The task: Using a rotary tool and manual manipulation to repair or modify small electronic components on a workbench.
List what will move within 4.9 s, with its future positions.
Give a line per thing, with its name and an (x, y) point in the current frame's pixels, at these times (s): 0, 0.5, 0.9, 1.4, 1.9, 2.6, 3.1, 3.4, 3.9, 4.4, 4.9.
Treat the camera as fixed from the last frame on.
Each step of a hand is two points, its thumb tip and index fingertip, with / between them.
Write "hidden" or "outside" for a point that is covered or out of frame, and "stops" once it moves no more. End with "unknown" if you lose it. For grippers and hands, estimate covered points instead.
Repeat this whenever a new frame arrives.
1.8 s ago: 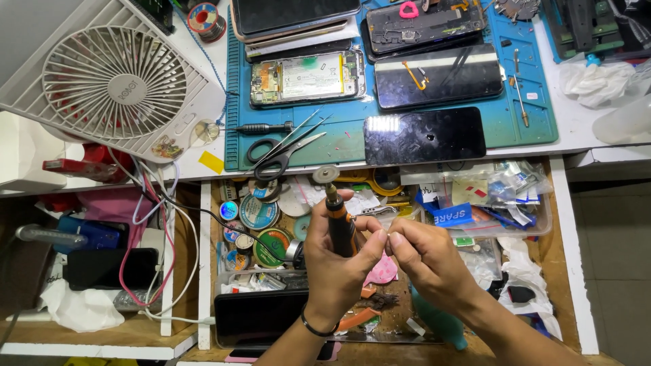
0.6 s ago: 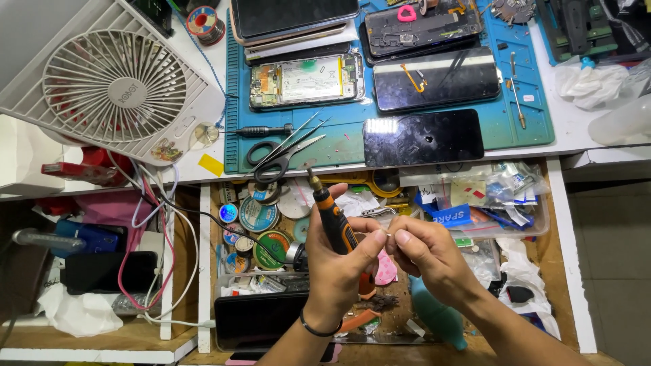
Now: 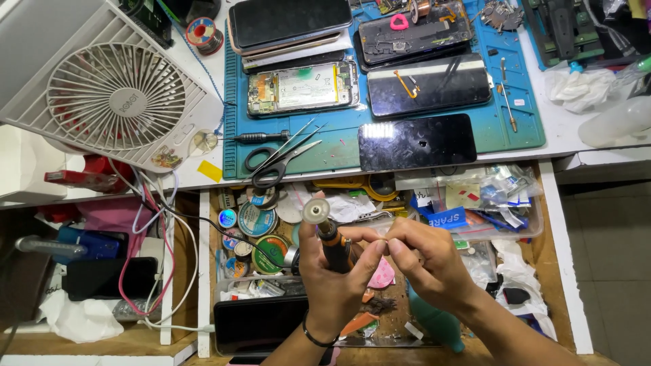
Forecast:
orange and black rotary tool: (338, 254) (336, 249) (334, 244) (339, 247) (335, 241) stops
left hand: (379, 243)/(323, 197) (378, 240)/(317, 191) (377, 233)/(317, 186) (375, 238)/(314, 192) (375, 233)/(312, 183) (374, 234)/(354, 212) (377, 234)/(351, 210) (373, 234)/(350, 212) (375, 234)/(349, 210) stops
right hand: (392, 244)/(389, 257) (384, 244)/(387, 258) (392, 237)/(388, 256) (391, 235)/(390, 258) (386, 241)/(385, 233) (394, 235)/(388, 228) (387, 239)/(387, 236) (398, 229)/(386, 240) (386, 242)/(383, 234) stops

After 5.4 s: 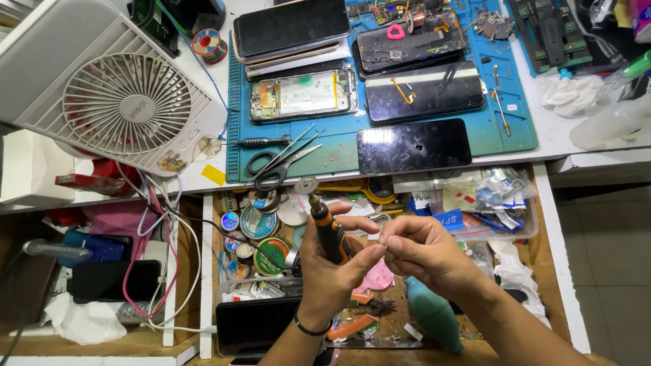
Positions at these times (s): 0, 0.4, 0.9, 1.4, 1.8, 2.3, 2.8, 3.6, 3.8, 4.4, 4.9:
orange and black rotary tool: (334, 244) (334, 246) (335, 246) (326, 243) (333, 249) (355, 247) (370, 248) stops
tiny metal component: (381, 242) (380, 239) (382, 240) (378, 236) (384, 239) (404, 221) (422, 210) stops
left hand: (381, 246)/(350, 211) (382, 242)/(351, 214) (379, 240)/(347, 205) (369, 239)/(306, 186) (380, 240)/(303, 188) (374, 244)/(366, 220) (389, 244)/(388, 228) (390, 246)/(394, 230) stops
right hand: (390, 241)/(385, 247) (385, 239)/(380, 248) (387, 233)/(386, 251) (382, 241)/(378, 232) (386, 238)/(382, 252) (409, 219)/(408, 239) (426, 211)/(423, 230) stops

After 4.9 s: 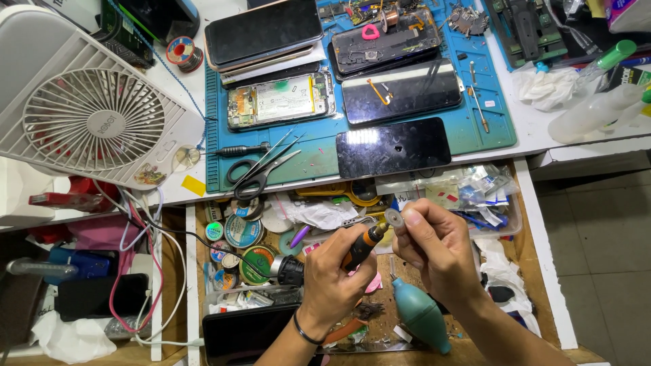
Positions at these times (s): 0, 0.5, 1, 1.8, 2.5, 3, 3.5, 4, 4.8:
orange and black rotary tool: (354, 255) (353, 256) (352, 256) (351, 256) (325, 251) (316, 258) (315, 256) (313, 251) (315, 248)
tiny metal component: (402, 215) (400, 214) (399, 214) (398, 215) (385, 227) (362, 242) stops
left hand: (372, 252)/(375, 234) (372, 253)/(373, 235) (371, 251)/(372, 234) (368, 251)/(370, 233) (357, 245)/(347, 236) (357, 248)/(334, 234) (357, 245)/(326, 224) (356, 244)/(323, 220) (352, 240)/(323, 216)
right hand: (406, 216)/(404, 237) (406, 217)/(402, 236) (405, 217)/(399, 234) (404, 217)/(400, 237) (390, 227)/(385, 241) (370, 243)/(364, 246) (368, 243)/(364, 251) (365, 247)/(365, 251) (369, 243)/(365, 250)

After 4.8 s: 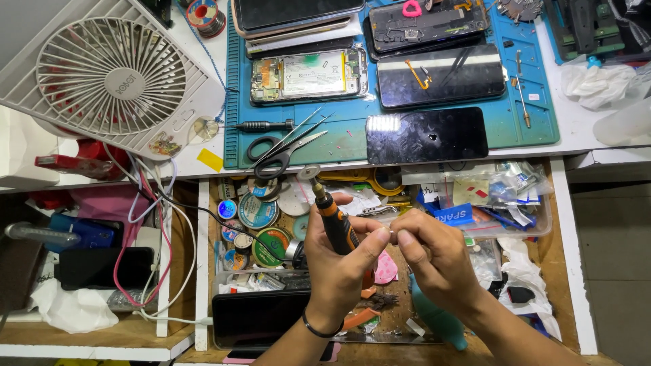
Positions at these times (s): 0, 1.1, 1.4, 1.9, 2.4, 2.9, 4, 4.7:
orange and black rotary tool: (342, 236) (344, 235) (342, 236) (358, 233) (311, 285) (307, 309) (340, 321) (320, 300)
tiny metal component: (392, 233) (391, 231) (400, 224) (482, 177) (480, 168) (479, 163) (465, 164) (463, 168)
left hand: (384, 230)/(351, 202) (385, 233)/(356, 197) (371, 221)/(352, 190) (359, 223)/(367, 181) (309, 280)/(334, 253) (288, 298)/(325, 282) (307, 308)/(370, 257) (286, 304)/(349, 257)
right hand: (402, 235)/(393, 242) (396, 236)/(396, 232) (407, 230)/(402, 226) (497, 174)/(492, 179) (490, 162)/(486, 171) (485, 164)/(486, 167) (468, 164)/(467, 170) (469, 167)/(468, 174)

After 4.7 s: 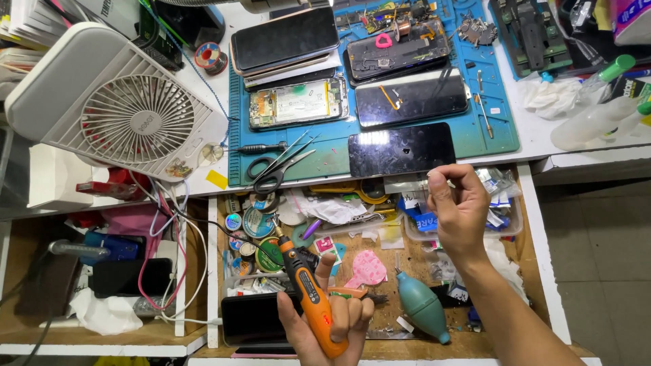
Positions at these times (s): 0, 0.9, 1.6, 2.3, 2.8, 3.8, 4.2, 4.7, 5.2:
orange and black rotary tool: (310, 295) (337, 272) (365, 273) stops
tiny metal component: (427, 176) (455, 167) (406, 194) (356, 180) (345, 178) (340, 177) (339, 177) (356, 185) (358, 186)
orange flex cable: (390, 99) (390, 99) (390, 99) (390, 99) (387, 97) (398, 95) (409, 88) (391, 135) (368, 195)
left hand: (280, 297)/(333, 257) (352, 277)/(327, 289) (401, 221)/(403, 198) (353, 182)/(358, 187) (344, 180)/(346, 180) (337, 180)/(341, 180) (336, 180)/(340, 180) (353, 187)/(355, 183) (357, 188)/(356, 183)
right hand: (432, 175)/(433, 181) (464, 167)/(461, 173) (414, 187)/(410, 194) (394, 139)/(393, 144) (400, 89)/(406, 90) (410, 85)/(420, 87) (420, 76)/(427, 77) (378, 194)/(375, 191) (371, 191)/(370, 183)

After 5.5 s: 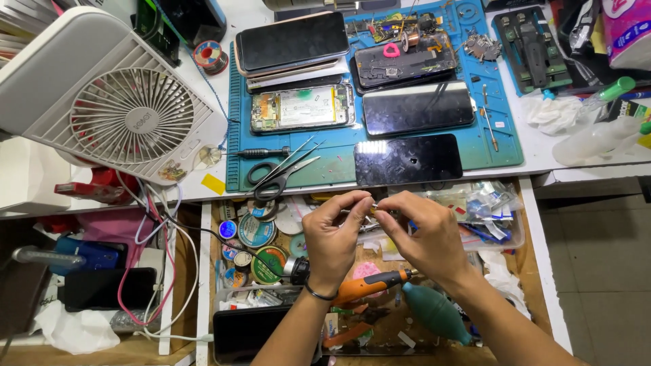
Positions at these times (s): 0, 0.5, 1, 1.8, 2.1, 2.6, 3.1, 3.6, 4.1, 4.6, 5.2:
tiny metal component: (371, 200) (387, 209) (393, 218) (394, 224) hidden hidden hidden hidden hidden (393, 223) (395, 226)
orange flex cable: (374, 210) (391, 216) (394, 227) (395, 230) (395, 229) (396, 229) (397, 229) (396, 229) (396, 230) (395, 230) (395, 236)
left hand: (370, 198)/(370, 194) (383, 208)/(385, 206) (390, 220)/(392, 214) (389, 224)/(394, 220) (392, 228)/(394, 220) (390, 232)/(393, 222) (392, 228)/(395, 220) (392, 232)/(394, 222) (392, 231)/(394, 222) (389, 224)/(392, 216) (393, 224)/(395, 224)
right hand: (376, 212)/(372, 211) (393, 214)/(390, 231) (398, 220)/(394, 238) (399, 232)/(391, 243) (397, 231)/(395, 246) (396, 231)/(394, 247) (401, 226)/(395, 245) stops

